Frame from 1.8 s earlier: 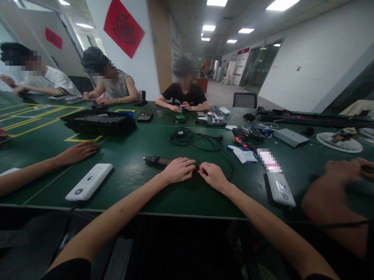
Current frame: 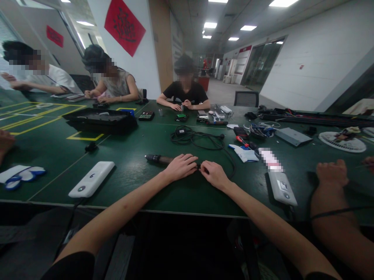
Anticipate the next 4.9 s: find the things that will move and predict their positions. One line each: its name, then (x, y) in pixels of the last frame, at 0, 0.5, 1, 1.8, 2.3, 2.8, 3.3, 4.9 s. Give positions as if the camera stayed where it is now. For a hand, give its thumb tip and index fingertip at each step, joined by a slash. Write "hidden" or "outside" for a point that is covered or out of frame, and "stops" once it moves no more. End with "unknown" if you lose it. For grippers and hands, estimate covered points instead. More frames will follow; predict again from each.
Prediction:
corded electric screwdriver: (172, 162) (172, 162) (171, 162) (136, 152) (132, 153) (133, 150) (133, 150) (171, 168)
white power bank: (92, 179) (92, 179) (92, 179) (92, 179) (92, 179) (86, 178) (62, 181) (61, 183)
left hand: (195, 170)/(196, 167) (196, 170)/(196, 167) (196, 170)/(197, 167) (164, 144)/(162, 143) (155, 146)/(153, 139) (101, 174)/(83, 170) (76, 179)/(63, 172) (167, 178)/(174, 165)
right hand: (203, 170)/(203, 172) (203, 170)/(203, 171) (202, 170)/(203, 172) (204, 167)/(202, 166) (204, 167)/(203, 166) (204, 168)/(202, 167) (204, 168)/(201, 168) (218, 166)/(213, 165)

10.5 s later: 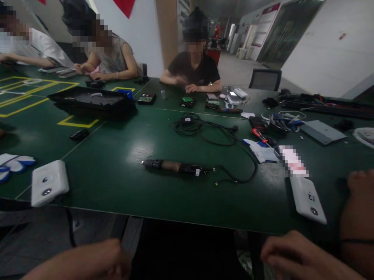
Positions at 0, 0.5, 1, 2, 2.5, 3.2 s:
corded electric screwdriver: (173, 166) (175, 164) (172, 159) stops
right hand: (267, 236)/(255, 230) (218, 180)/(216, 181) (211, 173)/(206, 173) (214, 167)/(207, 162) (211, 168)/(210, 168) (213, 171)/(211, 170)

